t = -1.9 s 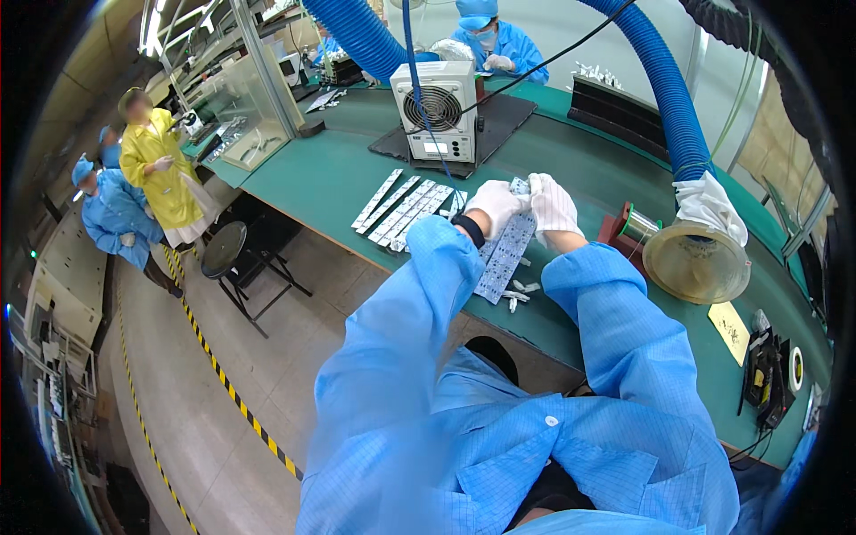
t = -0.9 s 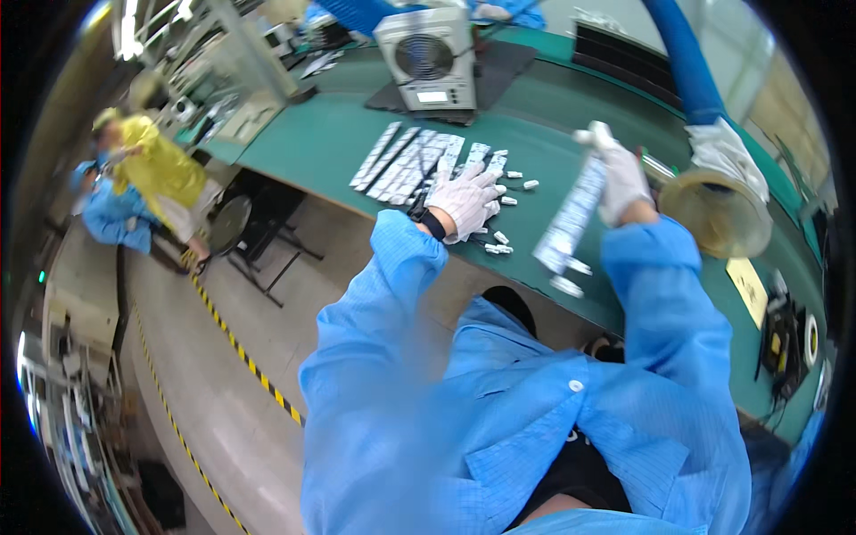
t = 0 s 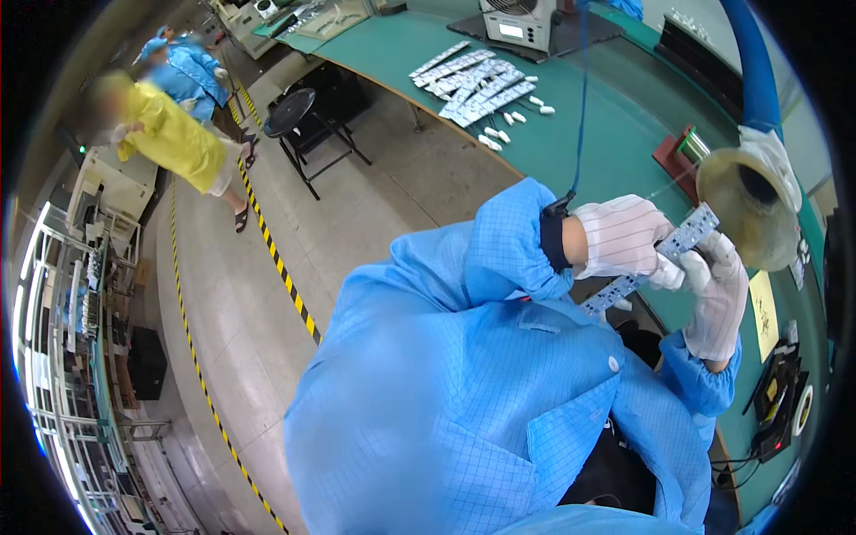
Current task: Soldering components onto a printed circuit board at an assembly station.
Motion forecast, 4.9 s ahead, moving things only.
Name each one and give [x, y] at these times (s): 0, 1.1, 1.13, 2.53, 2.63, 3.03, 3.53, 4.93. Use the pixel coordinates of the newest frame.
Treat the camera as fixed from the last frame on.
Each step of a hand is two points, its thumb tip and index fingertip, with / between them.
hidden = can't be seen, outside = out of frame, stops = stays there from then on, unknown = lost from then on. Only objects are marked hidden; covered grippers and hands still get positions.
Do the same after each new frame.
long white LED circuit board with wired connectors: [651, 261] [731, 273] [730, 273] [685, 227] [684, 227] [681, 218] [682, 219] [671, 212]
soldering iron with black handle: [778, 399] [778, 399] [778, 399] [778, 399] [778, 399] [778, 399] [707, 347] [782, 336]
left hand: [676, 280]/[644, 258] [733, 246]/[731, 247] [734, 248]/[733, 253] [682, 195]/[690, 202] [681, 195]/[688, 203] [679, 192]/[688, 198] [689, 202]/[694, 203] [671, 189]/[678, 188]
right hand: [681, 262]/[686, 249] [726, 326]/[747, 309] [725, 324]/[745, 307] [780, 398]/[786, 381] [781, 410]/[785, 396] unknown

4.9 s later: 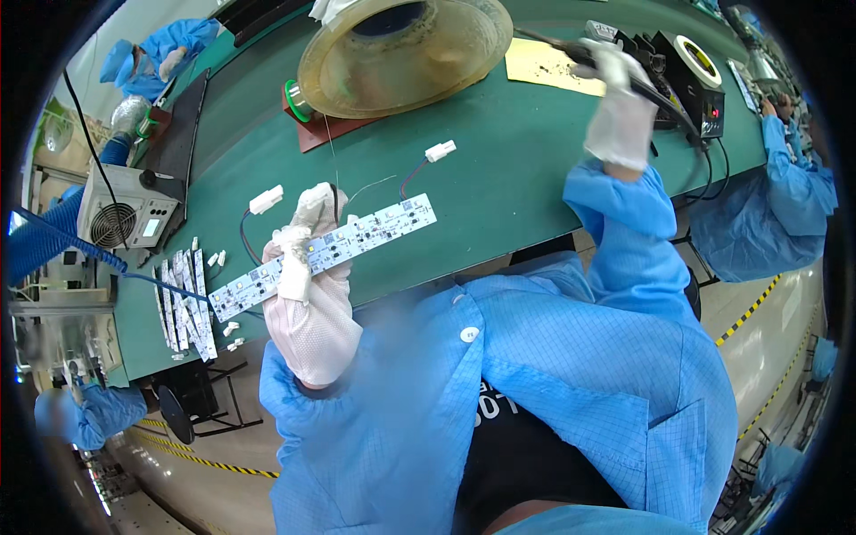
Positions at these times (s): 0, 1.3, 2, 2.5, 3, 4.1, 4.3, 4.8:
long white LED circuit board with wired connectors: [324, 251] [329, 254] [330, 254] [354, 244] [368, 248] [412, 225] [410, 224] [404, 229]
soldering iron with black handle: [595, 58] [512, 221] [528, 208] [496, 159] [504, 140] [534, 117] [547, 119] [542, 126]
left hand: [293, 243]/[297, 226] [318, 254]/[321, 218] [316, 254]/[318, 218] [305, 256]/[331, 219] [334, 292]/[333, 217] [333, 301]/[277, 264] [308, 290]/[273, 248] [294, 287]/[272, 247]
right hand: [591, 66]/[578, 50] [565, 222]/[512, 205] [557, 256]/[530, 208] [464, 245]/[465, 201] [474, 227]/[484, 163] [511, 199]/[534, 131] [519, 218]/[553, 133] [513, 224]/[546, 144]

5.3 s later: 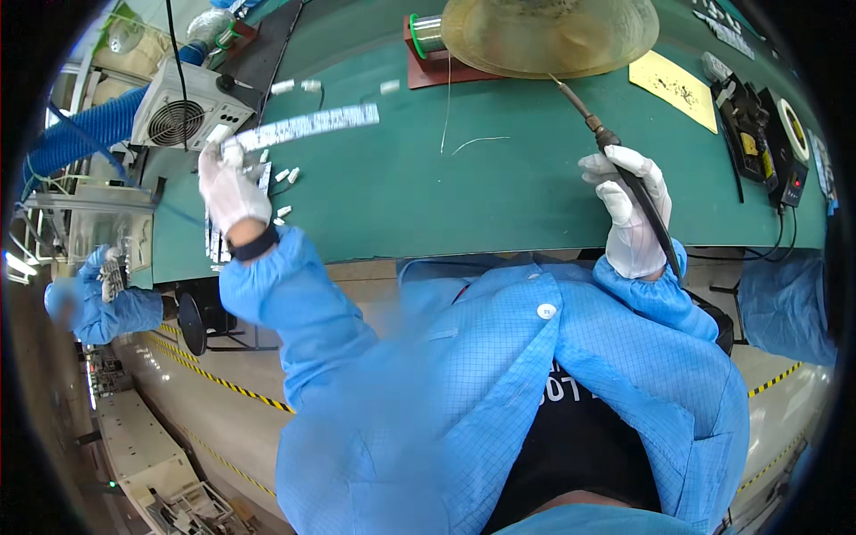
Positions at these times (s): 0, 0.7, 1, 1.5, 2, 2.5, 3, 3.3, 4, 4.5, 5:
long white LED circuit board with wired connectors: [302, 127] [345, 88] stops
long white LED circuit board with wired connectors: hidden [239, 192] [227, 205] [464, 194] [469, 202] [463, 205] [463, 211] [462, 216] [484, 194] [486, 195] [494, 194]
soldering iron with black handle: [609, 142] [602, 146] [607, 146] [633, 163] [635, 167] [633, 156] [632, 156] [631, 154] [644, 147] [650, 143] [641, 146]
left hand: [235, 142]/[231, 132] [250, 210]/[235, 212] [215, 188]/[215, 169] [448, 186]/[464, 160] [430, 199]/[460, 169] [502, 227]/[474, 159] [520, 241]/[475, 167] [490, 271]/[471, 180] [406, 231]/[372, 178] [387, 226]/[362, 181] [381, 223]/[373, 185]
right hand: [604, 183]/[607, 148] [598, 186]/[601, 155] [616, 179]/[610, 151] [580, 228]/[604, 187] [591, 236]/[620, 190] [595, 226]/[626, 176] [597, 222]/[630, 170] [597, 222]/[629, 173] [609, 208]/[646, 164] [623, 226]/[660, 148] [632, 211]/[648, 152]

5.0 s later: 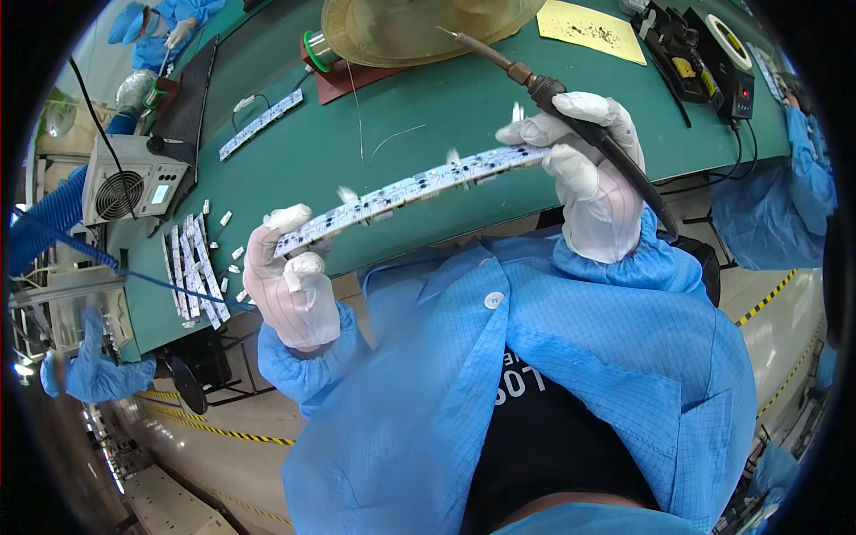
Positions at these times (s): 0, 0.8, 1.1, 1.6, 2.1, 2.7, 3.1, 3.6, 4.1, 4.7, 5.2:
long white LED circuit board with wired connectors: [412, 189] [414, 196] [409, 193] [414, 185] [381, 181] [254, 141] stops
long white LED circuit board with wired connectors: hidden hidden hidden hidden hidden hidden [193, 261] [161, 227] [369, 180] [396, 195] [413, 203]
soldering iron with black handle: [546, 92] [536, 94] [532, 96] [532, 94] [532, 92] [517, 99] [511, 104] [518, 105] [531, 122] [544, 92] [536, 98]
left hand: [300, 250]/[293, 213] [314, 255]/[294, 230] [306, 249]/[294, 220] [314, 238]/[304, 212] [257, 227]/[270, 204] [217, 173]/[198, 167] [213, 263]/[203, 277] [179, 223]/[179, 212] [371, 181]/[363, 170] [327, 260]/[282, 205] [370, 286]/[317, 225]
right hand: [554, 164]/[557, 96] [558, 137]/[548, 95] [558, 134]/[544, 97] [555, 130]/[543, 94] [532, 150]/[537, 102] [519, 141]/[518, 107] [517, 144]/[514, 112] [522, 144]/[520, 112] [497, 214]/[512, 158] [520, 168]/[550, 104] [512, 188]/[531, 117]

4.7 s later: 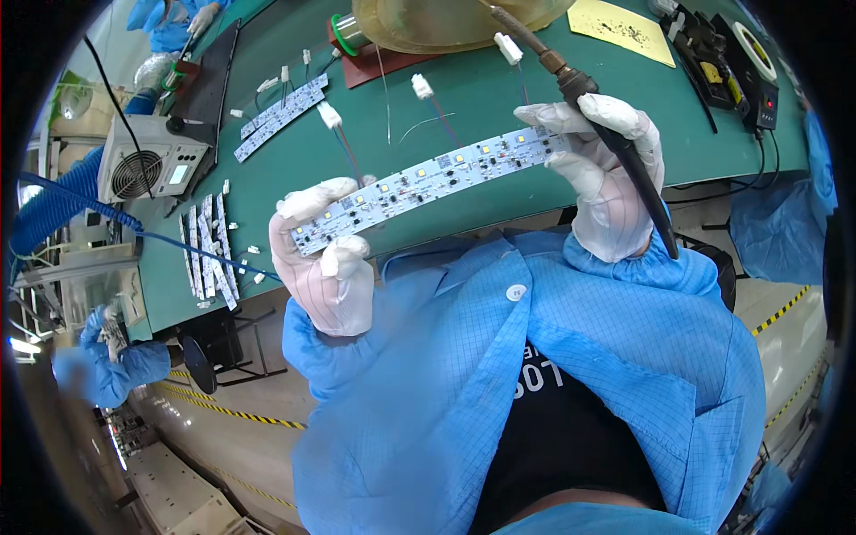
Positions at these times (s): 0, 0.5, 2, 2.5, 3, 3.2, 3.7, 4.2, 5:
long white LED circuit board with wired connectors: [428, 182] [452, 188] [444, 192] [453, 205] [453, 205] [449, 203] [441, 198] [438, 187] [312, 143]
soldering iron with black handle: [578, 88] [570, 94] [598, 103] [504, 238] [501, 238] [499, 238] [587, 106] [571, 91] [582, 78]
left hand: [354, 244]/[309, 188] [397, 272]/[344, 209] [395, 248]/[353, 188] [432, 262]/[384, 201] [436, 265]/[387, 200] unknown
right hand: [552, 162]/[584, 100] [543, 181]/[564, 112] [628, 185]/[609, 118] [572, 299]/[515, 236] [564, 293]/[514, 230] [567, 292]/[514, 229] [574, 202]/[592, 122] [584, 137]/[580, 90] [569, 127]/[581, 83]

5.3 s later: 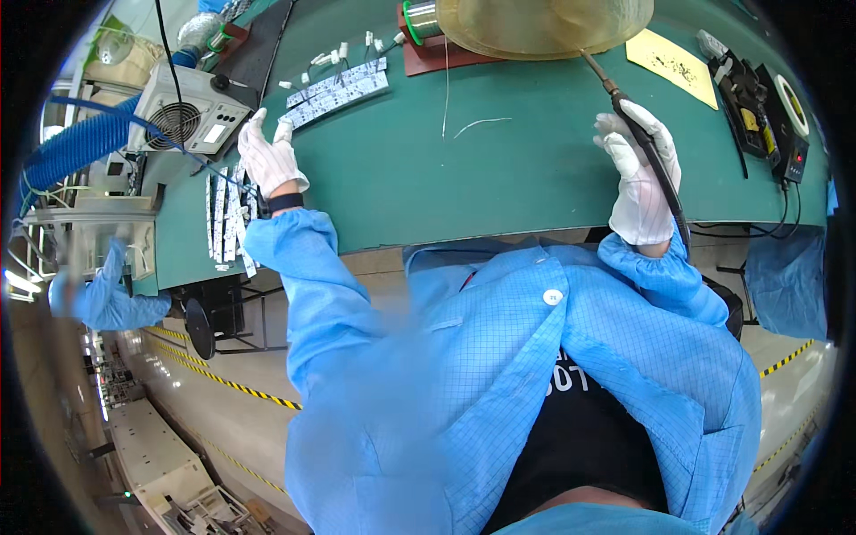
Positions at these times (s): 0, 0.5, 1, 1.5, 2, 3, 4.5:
long white LED circuit board with wired connectors: hidden [238, 201] [237, 203] [268, 166] [498, 175] [484, 214] [488, 185]
soldering iron with black handle: [622, 103] [612, 112] [616, 116] [625, 118] [658, 137] [655, 148] [646, 123]
left hand: [281, 123]/[260, 117] [252, 214]/[234, 224] [260, 210]/[246, 215] [265, 155]/[259, 135] [484, 184]/[487, 129] [391, 155]/[469, 158] [419, 227]/[371, 174]
right hand: [613, 142]/[621, 107] [607, 148]/[613, 117] [610, 149]/[615, 119] [618, 151]/[624, 123] [605, 212]/[646, 157] [610, 223]/[655, 169] [611, 184]/[654, 134]

